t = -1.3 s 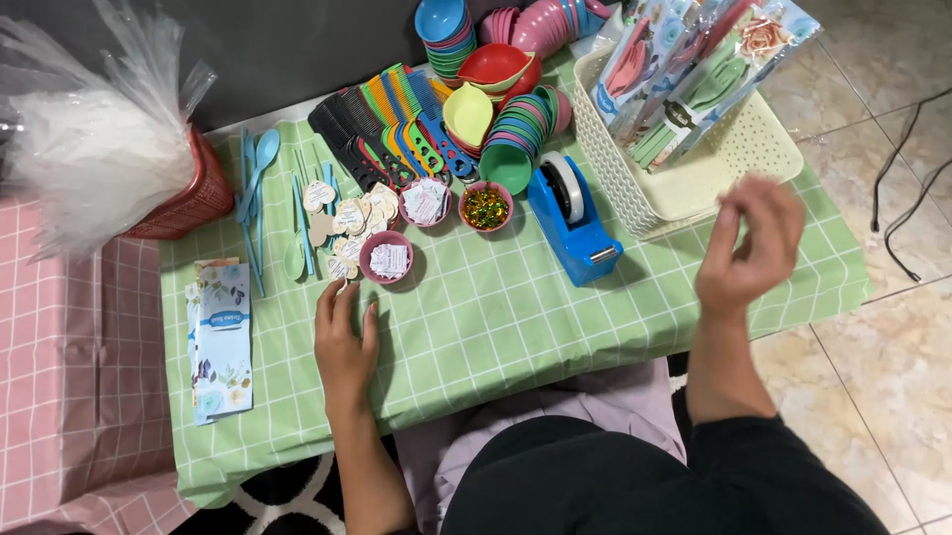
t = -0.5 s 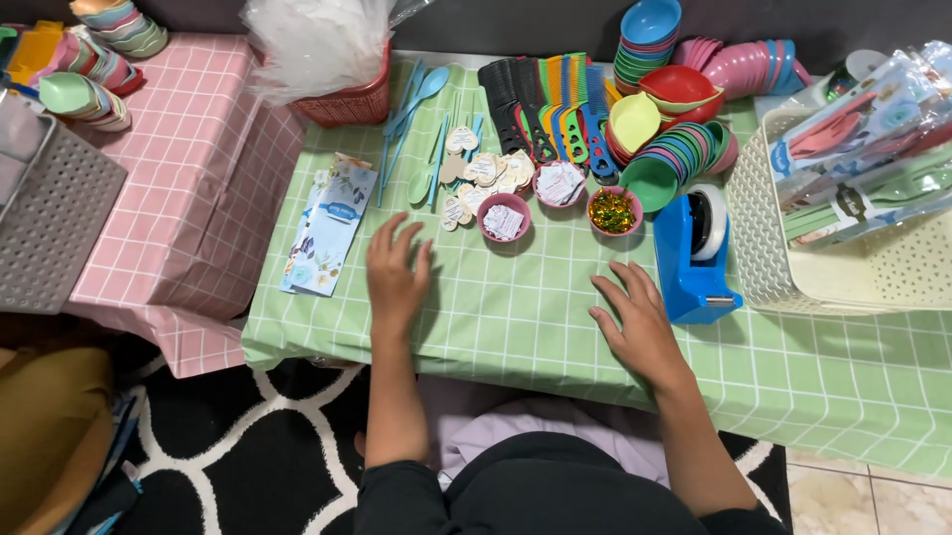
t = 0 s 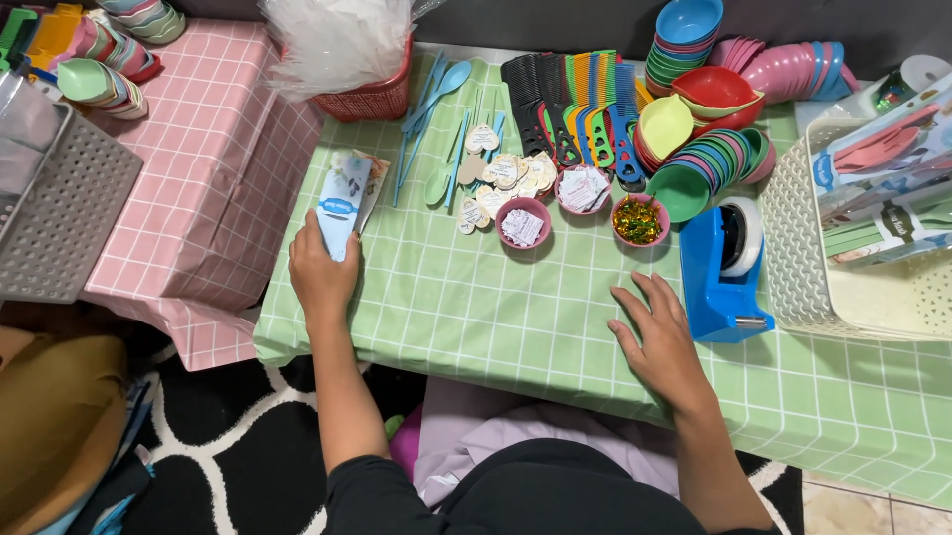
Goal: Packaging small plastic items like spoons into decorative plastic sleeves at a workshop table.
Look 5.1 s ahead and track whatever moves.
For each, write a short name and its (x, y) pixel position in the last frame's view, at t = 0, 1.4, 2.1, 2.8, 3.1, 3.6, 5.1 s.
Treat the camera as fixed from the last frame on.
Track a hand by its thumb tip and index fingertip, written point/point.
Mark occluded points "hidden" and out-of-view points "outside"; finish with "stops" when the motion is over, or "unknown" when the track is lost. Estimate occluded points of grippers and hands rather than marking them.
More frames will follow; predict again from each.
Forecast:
blue floral paper card: (341, 207) (558, 266) (572, 261) (574, 245) (574, 251) (582, 256) (605, 199)
left hand: (355, 237)/(313, 213) (566, 330)/(519, 262) (548, 188)/(557, 200) (562, 218)/(563, 232) (564, 222)/(563, 236) (572, 230)/(560, 258) (597, 260)/(607, 220)
right hand: (613, 322)/(612, 293) (584, 245)/(580, 254) (589, 222)/(588, 244) (594, 224)/(597, 239) (592, 234)/(602, 250) (590, 235)/(591, 253) (627, 211)/(640, 187)

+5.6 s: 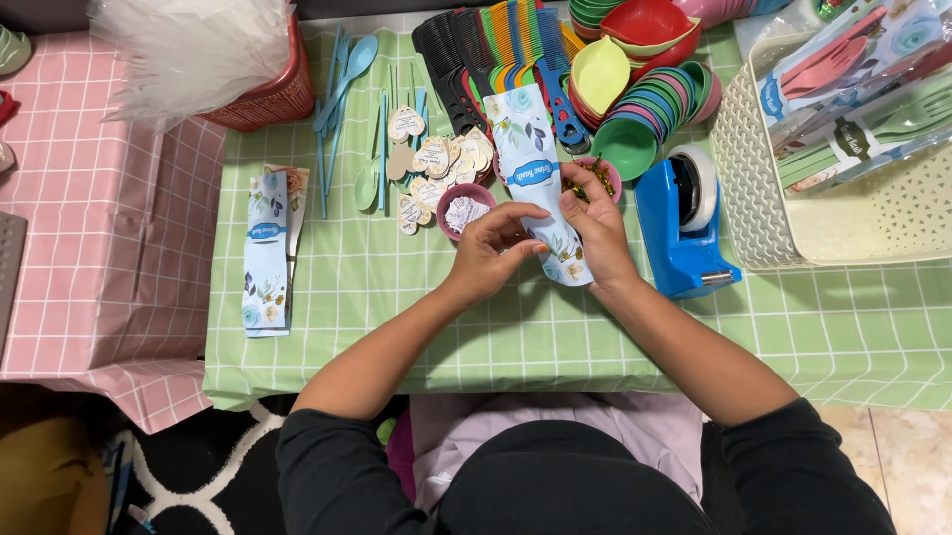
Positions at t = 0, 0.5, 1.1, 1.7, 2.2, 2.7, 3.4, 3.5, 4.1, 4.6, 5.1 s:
blue floral paper card: (537, 184) (486, 133) (471, 163) (521, 236) (525, 230) (540, 211) (536, 214) (534, 214) (537, 212) (554, 237) (536, 221)
clear plastic sleeve: hidden hidden hidden hidden hidden hidden hidden (172, 95) (143, 135) (472, 269) (483, 243)
left hand: (549, 242)/(546, 206) (497, 203)/(438, 165) (472, 182)/(480, 190) (359, 175)/(481, 143) (529, 236)/(532, 173) (291, 152)/(275, 138) (145, 122)/(144, 112) (128, 131)/(139, 112) outside (442, 141)/(441, 112) (489, 180)/(477, 164)
right hand: (565, 190)/(563, 167) (538, 211)/(540, 189) (547, 200)/(551, 178) (601, 172)/(581, 155) (574, 177)/(563, 161) (570, 184)/(568, 193) (558, 190)/(553, 192) (556, 192)/(550, 191) (557, 191)/(564, 211) (568, 193)/(549, 190) (545, 199)/(541, 178)

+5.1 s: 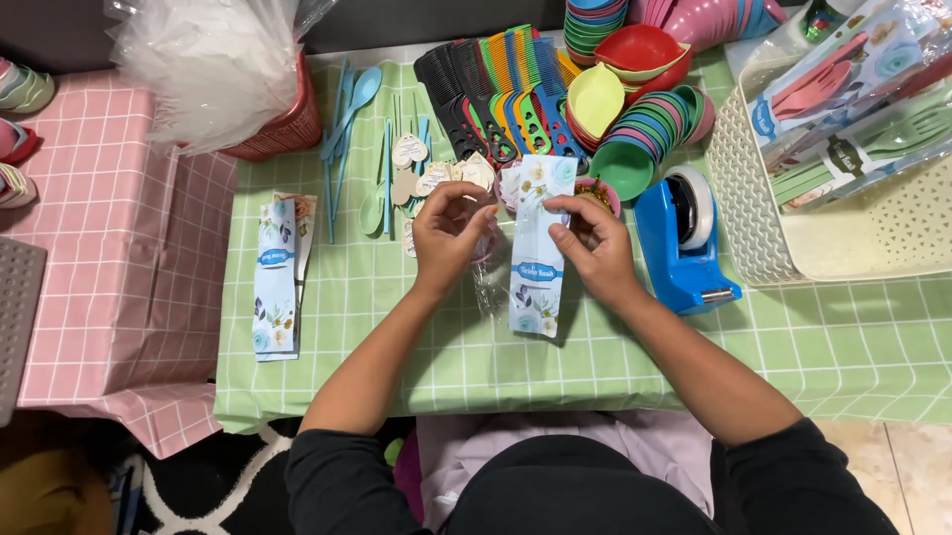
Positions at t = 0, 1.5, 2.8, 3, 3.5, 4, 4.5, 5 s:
blue floral paper card: (541, 245) (652, 152) (627, 153) (624, 149) (584, 167) (579, 170) (565, 187) (538, 234)
clear plastic sleeve: (489, 267) (521, 338) (518, 313) (520, 312) (516, 315) (514, 317) (510, 319) (508, 333)
left hand: (494, 206)/(482, 191) (538, 252)/(528, 218) (527, 244)/(522, 219) (525, 242)/(520, 219) (531, 242)/(520, 212) (527, 242)/(518, 213) stops
right hand: (549, 224)/(545, 203) (616, 194)/(642, 171) (605, 197)/(614, 165) (602, 199)/(609, 166) (581, 206)/(575, 187) (574, 209)/(626, 152) (557, 225)/(615, 156) (545, 243)/(564, 247)

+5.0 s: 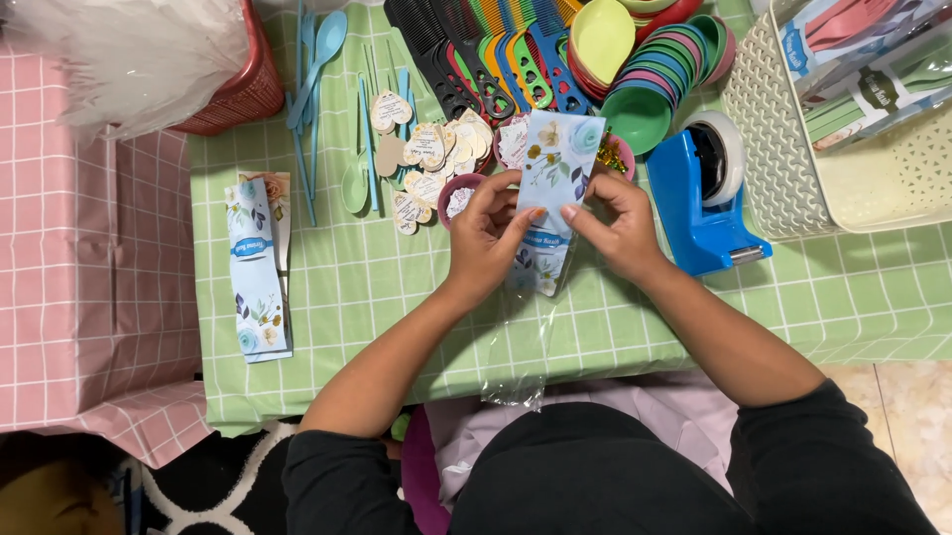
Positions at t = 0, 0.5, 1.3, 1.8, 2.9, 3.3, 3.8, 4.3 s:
blue floral paper card: (552, 202) (541, 213) (530, 215) (531, 214) (527, 231) (527, 247) (531, 256) (551, 222)
clear plastic sleeve: (527, 315) (503, 315) (499, 310) (499, 301) (515, 317) (529, 329) (532, 340) (528, 302)
green plastic spoon: (355, 159) (355, 159) (355, 159) hidden (448, 145) (494, 195) (525, 214) (591, 153)
left hand: (538, 207)/(526, 173) (535, 204)/(522, 167) (520, 196)/(517, 171) (381, 132)/(380, 120) (370, 141)/(385, 139) (426, 166)/(464, 174) (443, 178)/(487, 184) (551, 233)/(523, 141)
right hand: (558, 212)/(580, 214) (567, 196)/(575, 209) (550, 220)/(581, 120) (556, 210)/(588, 116) (548, 216)/(557, 136) (549, 226)/(526, 185) (553, 248)/(532, 216) (604, 164)/(584, 170)

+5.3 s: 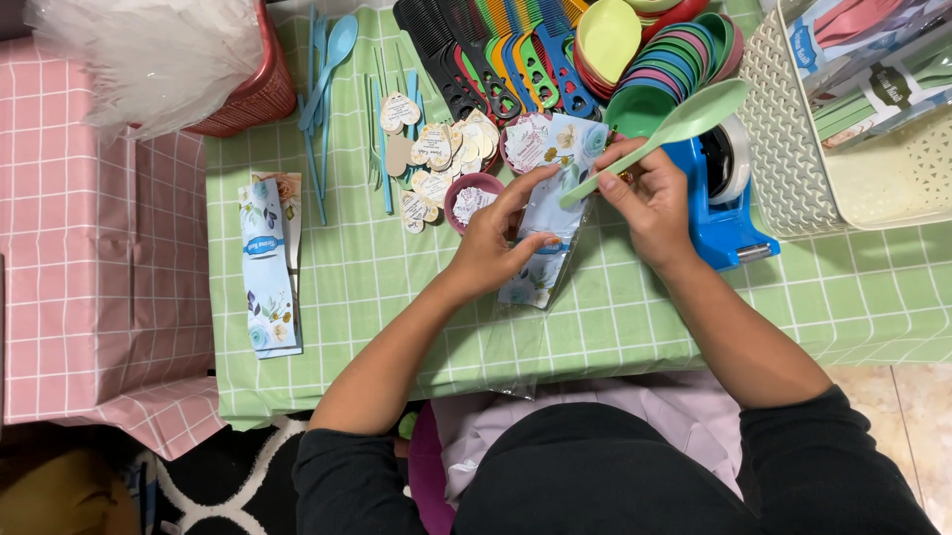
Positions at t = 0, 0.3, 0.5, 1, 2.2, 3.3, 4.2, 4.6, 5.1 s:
blue floral paper card: (555, 211) (551, 210) (563, 206) (557, 204) (563, 199) (553, 186) (315, 110) (327, 107) (348, 98)
clear plastic sleeve: (528, 300) (527, 301) (542, 298) (528, 296) (512, 285) (493, 269) (336, 203) (349, 202) (360, 202)
green plastic spoon: (654, 143) (620, 155) (625, 146) (604, 151) (594, 171) (565, 190) (314, 105) (324, 105) (351, 101)
green plastic fork: (384, 88) (384, 88) (384, 88) (384, 88) (384, 88) (384, 88) (384, 88) (400, 86) (422, 84)
left hand: (555, 237)/(553, 166) (550, 230)/(549, 161) (546, 253)/(562, 156) (536, 252)/(554, 155) (524, 251)/(568, 185) (525, 232)/(545, 167) (328, 150)/(277, 85) (340, 151)/(277, 74) (358, 150)/(312, 81)
right hand: (602, 171)/(606, 158) (571, 198)/(576, 168) (581, 190)/(610, 137) (575, 186)/(592, 132) (606, 152)/(634, 110) (615, 152)/(620, 124) (490, 214)/(477, 208) (399, 176)/(386, 166) (431, 82)/(426, 71)

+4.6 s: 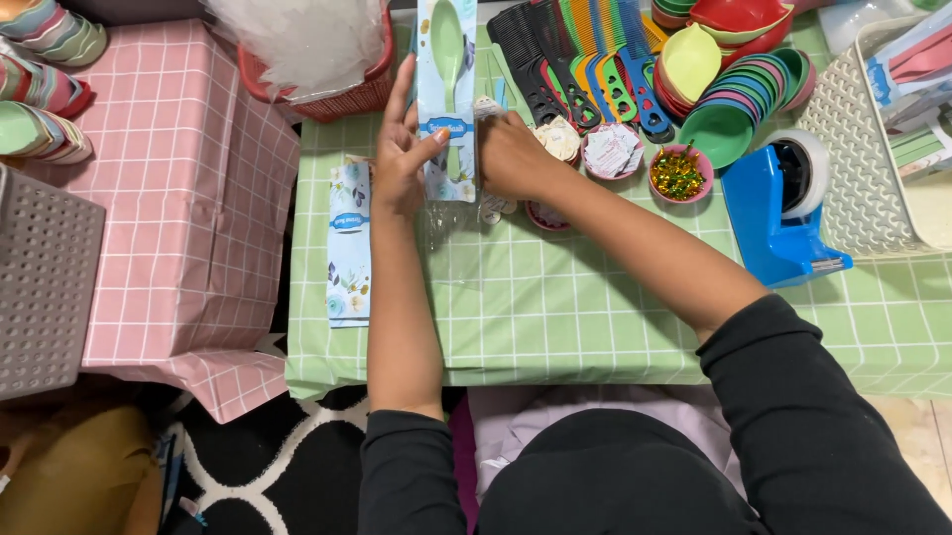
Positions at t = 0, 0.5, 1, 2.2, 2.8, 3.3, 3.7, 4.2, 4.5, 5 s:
blue floral paper card: (448, 92) (465, 88) (543, 117) (554, 101) (558, 97) (558, 97) (554, 95) (553, 89) (552, 87) (545, 88)
clear plastic sleeve: (451, 181) (458, 183) (513, 202) (541, 183) (543, 185) (541, 185) (542, 187) (544, 180) (542, 179) (535, 178)
green plastic spoon: (449, 89) (470, 89) (552, 115) (563, 91) (564, 91) (565, 92) (564, 92) (566, 91) (567, 89) (558, 81)
green plastic fork: (494, 89) (516, 88) (675, 0) (567, 58) (564, 68) (558, 78) (551, 92) (533, 113) (533, 109) (522, 113)
left hand: (453, 133)/(409, 60) (467, 134)/(433, 70) (538, 153)/(520, 90) (559, 164)/(527, 86) (552, 162)/(533, 88) (553, 158)/(524, 85) (553, 157)/(519, 86) (554, 151)/(515, 78) (552, 150)/(517, 78) (546, 150)/(506, 75)
right hand: (483, 169)/(473, 159) (535, 83)/(533, 72) outside (606, 1)/outside outside (605, 1)/(607, 2) (596, 17)/(595, 16) (602, 64)/(561, 47) (592, 42)/(569, 34) (588, 22)/outside

